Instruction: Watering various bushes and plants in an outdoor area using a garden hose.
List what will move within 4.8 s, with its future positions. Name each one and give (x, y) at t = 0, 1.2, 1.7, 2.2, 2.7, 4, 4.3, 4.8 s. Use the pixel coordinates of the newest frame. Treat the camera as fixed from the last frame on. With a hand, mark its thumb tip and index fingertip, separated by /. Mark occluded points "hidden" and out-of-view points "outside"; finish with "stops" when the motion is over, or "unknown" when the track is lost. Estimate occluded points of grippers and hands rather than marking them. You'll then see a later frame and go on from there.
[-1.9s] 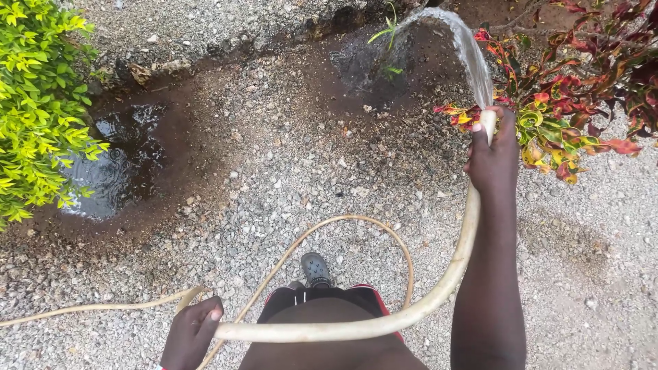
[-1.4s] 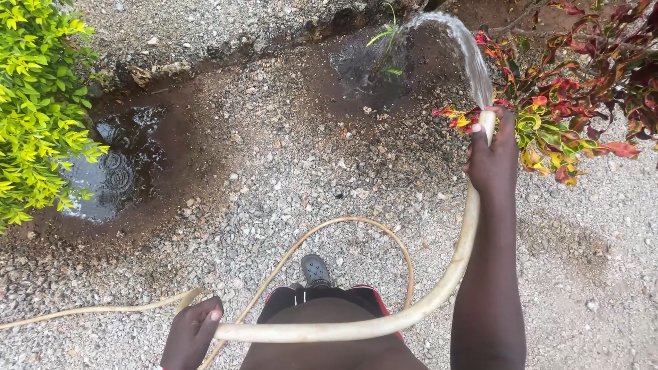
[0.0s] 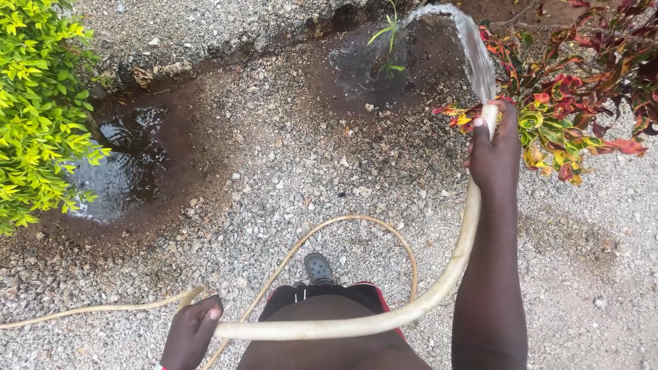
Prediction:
beige garden hose: (397, 319) (399, 321) (399, 323) (401, 328) (400, 330) (394, 339) stops
right hand: (481, 122)/(490, 103) (491, 117)/(501, 98) (492, 120)/(500, 102) (494, 123)/(505, 105) (491, 127)/(502, 109) (483, 135)/(495, 114) (482, 135)/(491, 116) (480, 134)/(489, 115)

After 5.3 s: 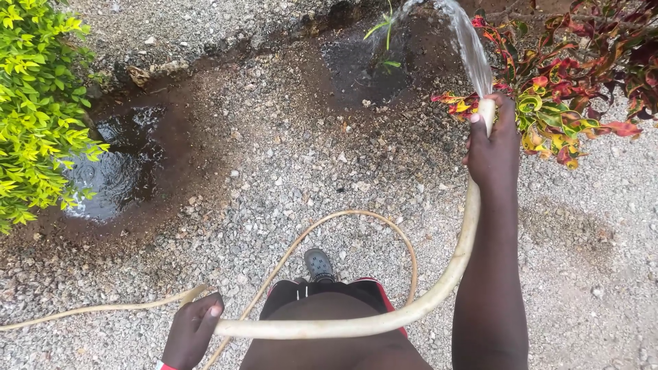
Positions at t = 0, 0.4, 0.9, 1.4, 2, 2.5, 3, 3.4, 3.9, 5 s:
beige garden hose: (397, 319) (395, 320) (395, 318) (398, 316) (399, 315) (399, 315) (401, 313) (399, 312) (391, 310) (389, 308)
right hand: (477, 117)/(487, 99) (473, 120)/(482, 103) (472, 119)/(480, 103) (479, 118)/(488, 102) (488, 117)/(497, 100) (493, 115)/(503, 99) (492, 116)/(500, 98) (486, 116)/(493, 101) (471, 111)/(478, 97) (467, 112)/(475, 96)

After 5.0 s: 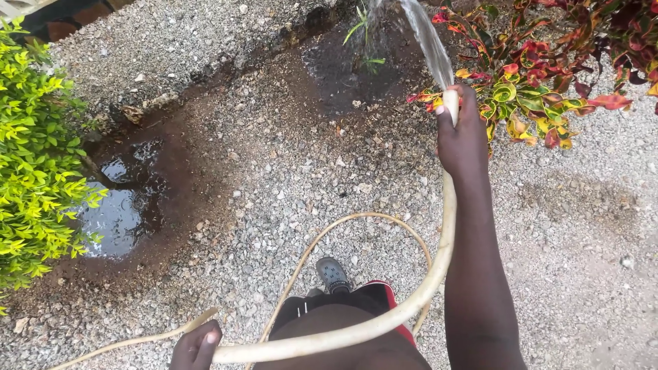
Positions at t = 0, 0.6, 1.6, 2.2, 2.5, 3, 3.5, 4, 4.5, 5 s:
beige garden hose: (391, 321) (390, 319) (391, 324) (395, 329) (398, 327) (397, 330) (398, 332) (399, 335) stops
right hand: (443, 109)/(449, 91) (443, 108)/(449, 91) (442, 117)/(449, 102) (447, 118)/(453, 103) (455, 115)/(462, 99) (457, 117)/(464, 100) (461, 117)/(468, 98) (452, 125)/(460, 107) stops

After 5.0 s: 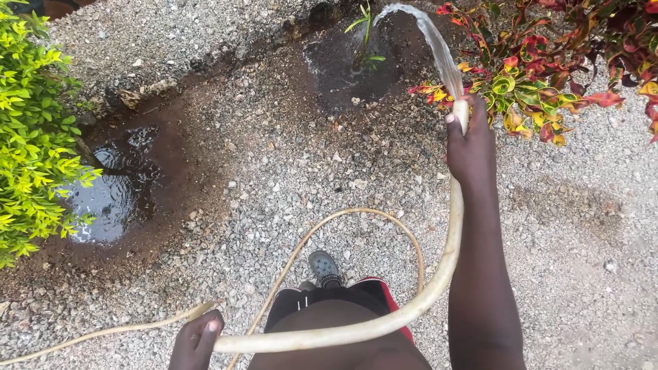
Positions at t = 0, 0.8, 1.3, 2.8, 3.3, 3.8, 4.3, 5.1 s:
beige garden hose: (393, 322) (393, 322) (394, 319) (398, 307) (399, 303) (395, 300) (399, 303) (410, 309)
left hand: (213, 318)/(218, 341) (215, 315)/(216, 340) (217, 315)/(221, 337) (214, 313)/(215, 338) (216, 313)/(214, 339) (211, 309)/(218, 332) (213, 305)/(220, 328) (225, 315)/(224, 341)
right hand: (453, 117)/(461, 100) (451, 117)/(459, 100) (455, 116)/(462, 99) (461, 105)/(467, 88) (454, 106)/(461, 90) (450, 104)/(456, 89) (456, 108)/(461, 94) (466, 107)/(477, 86)

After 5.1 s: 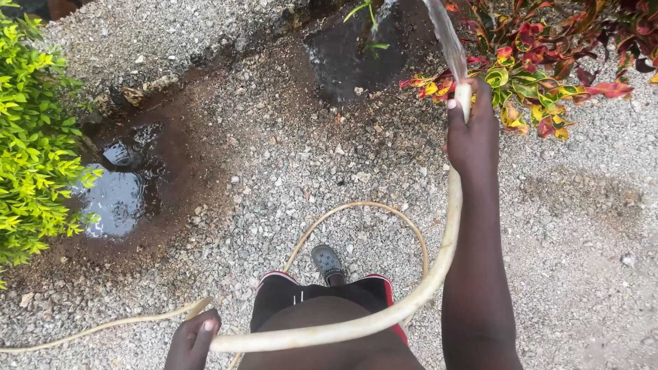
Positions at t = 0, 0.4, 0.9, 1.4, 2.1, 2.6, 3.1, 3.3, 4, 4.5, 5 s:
beige garden hose: (394, 314) (396, 314) (399, 313) (430, 361) outside outside outside outside outside outside outside
left hand: (213, 316)/(214, 341) (215, 315)/(215, 340) (214, 324)/(216, 349) (240, 361)/outside outside outside outside outside outside outside outside
right hand: (455, 102)/(467, 79) (458, 98)/(465, 76) (460, 94)/(466, 75) (478, 131)/(485, 108) (572, 197)/(568, 178) (598, 137)/(594, 159) outside outside outside outside outside

